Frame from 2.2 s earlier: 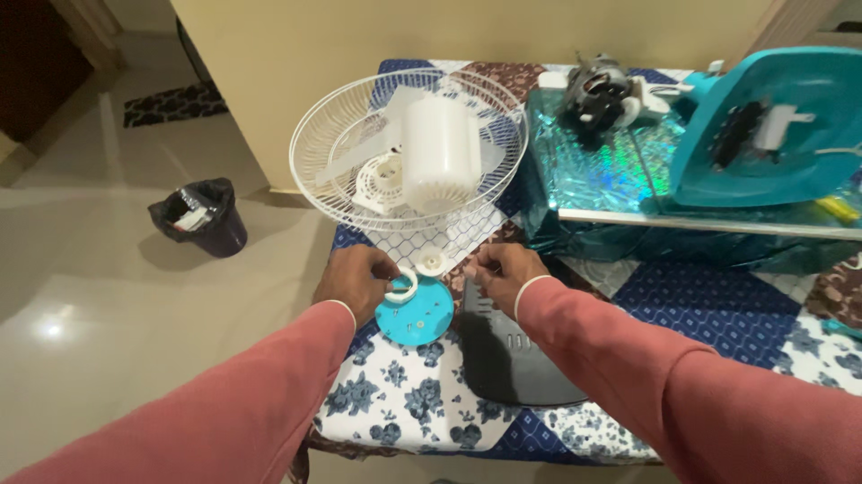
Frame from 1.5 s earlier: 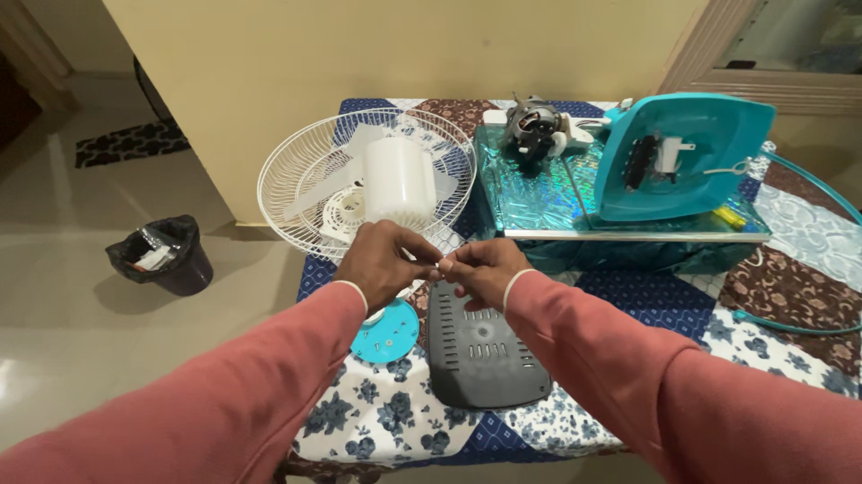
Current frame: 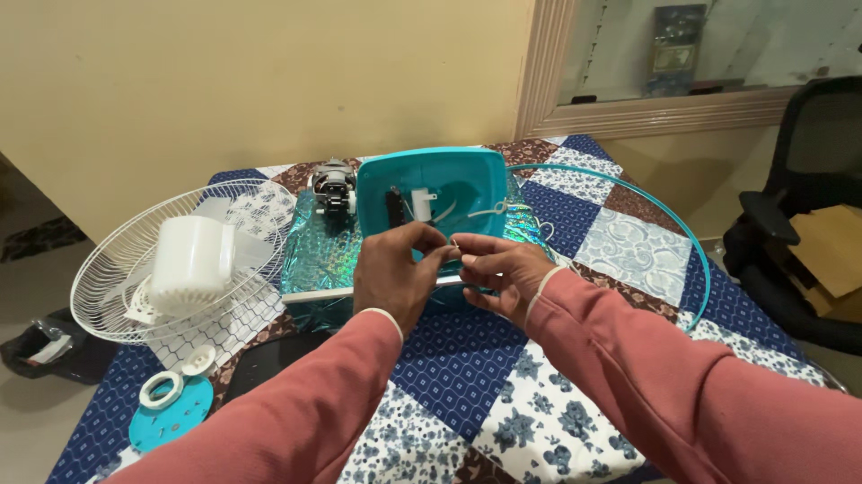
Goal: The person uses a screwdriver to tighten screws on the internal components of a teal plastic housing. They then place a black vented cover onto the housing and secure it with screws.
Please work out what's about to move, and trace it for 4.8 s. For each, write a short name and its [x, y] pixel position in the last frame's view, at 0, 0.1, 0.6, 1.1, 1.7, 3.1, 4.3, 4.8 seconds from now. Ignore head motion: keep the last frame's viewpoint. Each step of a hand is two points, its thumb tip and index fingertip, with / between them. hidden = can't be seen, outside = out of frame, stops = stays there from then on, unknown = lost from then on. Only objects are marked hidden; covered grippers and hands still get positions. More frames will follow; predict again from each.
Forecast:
small metal screw: [453, 243] [458, 245] [407, 262] hidden hidden hidden hidden hidden
left hand: [455, 249]/[443, 244] [456, 250]/[445, 247] [403, 266]/[395, 261] [218, 320]/[213, 316] [115, 376]/[122, 366] [164, 414]/[171, 401] [167, 408]/[162, 410] [176, 340]/[193, 340]
right hand: [468, 258]/[456, 240] [471, 260]/[459, 243] [418, 263]/[415, 260] [268, 315]/[274, 306] [212, 376]/[214, 370] [218, 396]/[214, 385] [251, 387]/[243, 382] [193, 349]/[205, 327]

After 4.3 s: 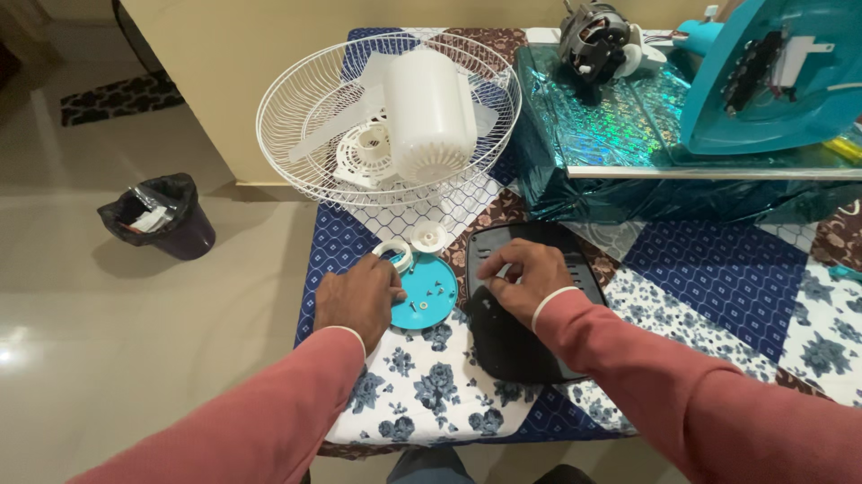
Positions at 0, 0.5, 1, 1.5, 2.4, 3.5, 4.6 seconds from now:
teal plastic fan base housing: [784, 70] [784, 70] [784, 70] [784, 70] [784, 70] [785, 79] [756, 83]
left hand: [400, 291]/[390, 293] [458, 215]/[458, 219] [572, 187]/[557, 183] [757, 137]/[737, 149] [795, 128]/[777, 134] [803, 63]/[809, 59] [767, 72]/[770, 60]
right hand: [493, 281]/[484, 274] [465, 229]/[461, 207] [586, 208]/[571, 208] [767, 162]/[745, 166] [817, 102]/[801, 105] [790, 116]/[780, 118] [759, 87]/[743, 91]

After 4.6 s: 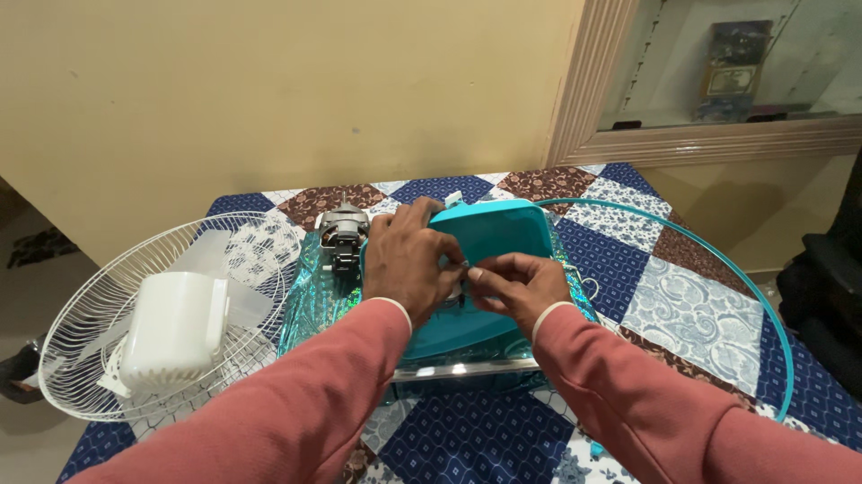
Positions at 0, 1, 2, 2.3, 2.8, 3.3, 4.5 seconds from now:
left hand: [461, 271]/[460, 261] [469, 279]/[467, 265] [451, 287]/[458, 262] [451, 285]/[449, 263] [457, 286]/[449, 263] [453, 291]/[445, 265] [454, 292]/[446, 267]

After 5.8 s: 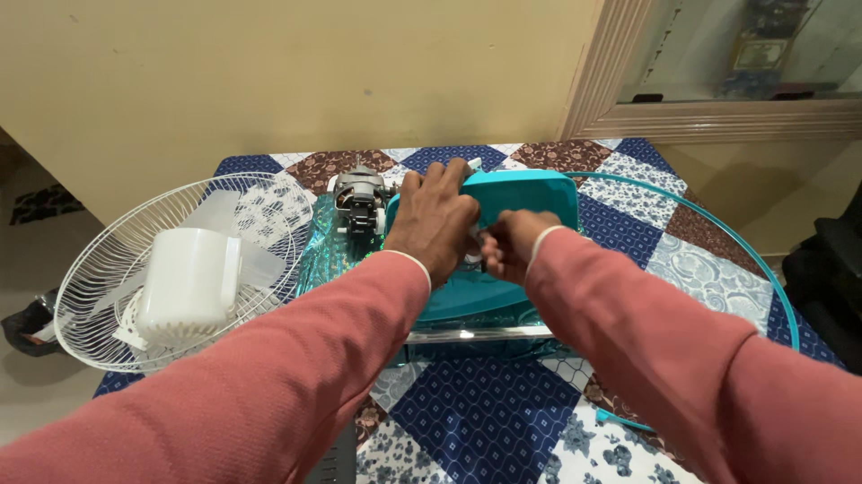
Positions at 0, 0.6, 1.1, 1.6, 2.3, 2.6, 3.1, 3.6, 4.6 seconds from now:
yellow screwdriver: hidden [567, 292] [577, 244] [521, 270] [523, 266] [523, 269] [522, 263] [513, 261] [512, 264]
left hand: [468, 239]/[467, 227] [467, 251]/[463, 226] [476, 251]/[468, 221] [476, 253]/[464, 222] [473, 253]/[463, 221] [473, 252]/[465, 220] [475, 252]/[470, 219] [477, 250]/[469, 218] [483, 252]/[470, 224]
right hand: [488, 218]/[486, 227] [548, 299]/[579, 274] [575, 260]/[581, 255] [532, 276]/[525, 282] [531, 275]/[531, 270] [531, 277]/[530, 270] [528, 269]/[532, 267] [524, 250]/[507, 274] [521, 247]/[521, 272]

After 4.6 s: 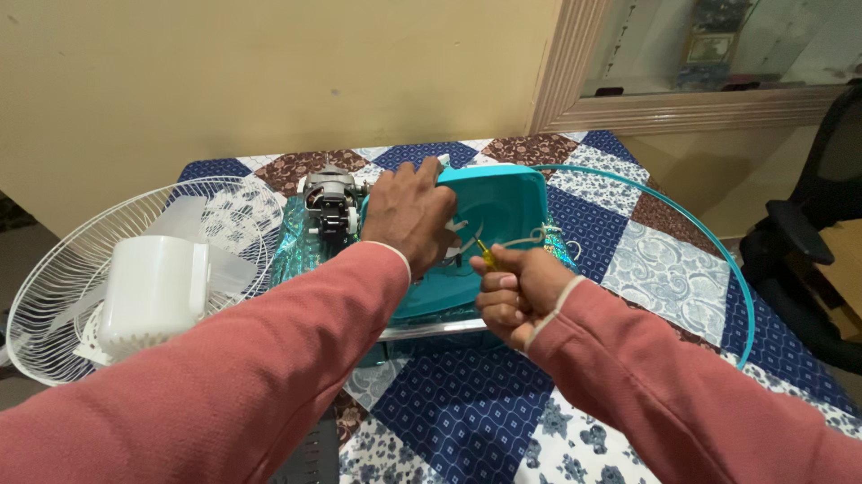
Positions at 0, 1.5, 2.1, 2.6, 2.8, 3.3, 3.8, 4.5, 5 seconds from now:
yellow screwdriver: [488, 257] [488, 241] [483, 237] [484, 237] [485, 239] [471, 234] [482, 244] hidden hidden
left hand: [458, 246]/[444, 219] [455, 247]/[443, 217] [448, 239]/[447, 206] [452, 235]/[445, 183] [451, 238]/[441, 183] [451, 234]/[445, 158] [452, 238]/[450, 160] stops
right hand: [495, 240]/[496, 265] [491, 243]/[503, 262] [482, 233]/[500, 241] [489, 232]/[483, 244] [489, 233]/[488, 247] [476, 236]/[491, 244] [484, 235]/[489, 247] [477, 233]/[486, 241] [484, 225]/[488, 231]

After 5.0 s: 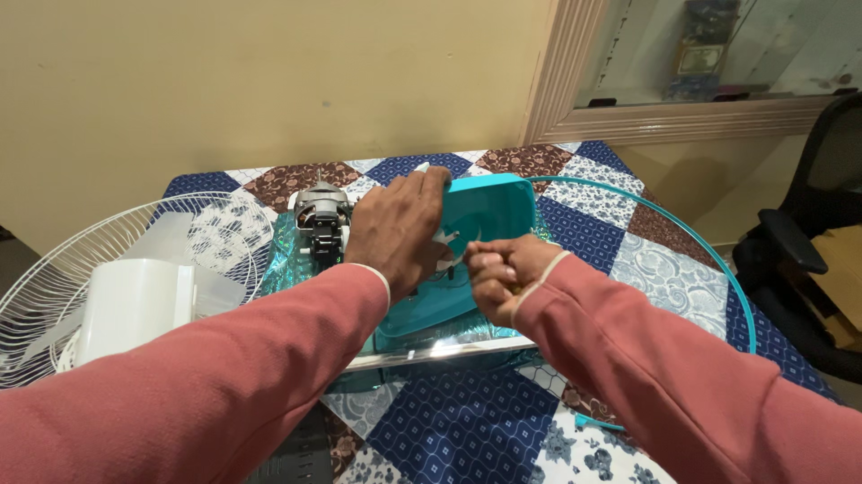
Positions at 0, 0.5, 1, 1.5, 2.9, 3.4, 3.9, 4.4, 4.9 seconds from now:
teal plastic fan base housing: [448, 251] [450, 258] [450, 257] [452, 259] [441, 270] [430, 290] [453, 262] [463, 258] [464, 252]
yellow screwdriver: hidden [487, 278] [495, 280] [503, 283] [547, 308] stops
left hand: [448, 256]/[443, 183] [447, 259]/[444, 179] [446, 259]/[442, 185] [446, 262]/[444, 183] [424, 255]/[438, 190] [406, 211]/[402, 157] [411, 245]/[384, 199] [431, 234]/[406, 199] [404, 246]/[371, 228]
right hand: [478, 243]/[481, 249] [467, 253]/[474, 267] [461, 249]/[463, 271] [472, 252]/[466, 268] [555, 315]/[550, 273] [574, 249]/[599, 214] [614, 130]/[622, 109] [705, 77]/[707, 32] [544, 239]/[541, 220]

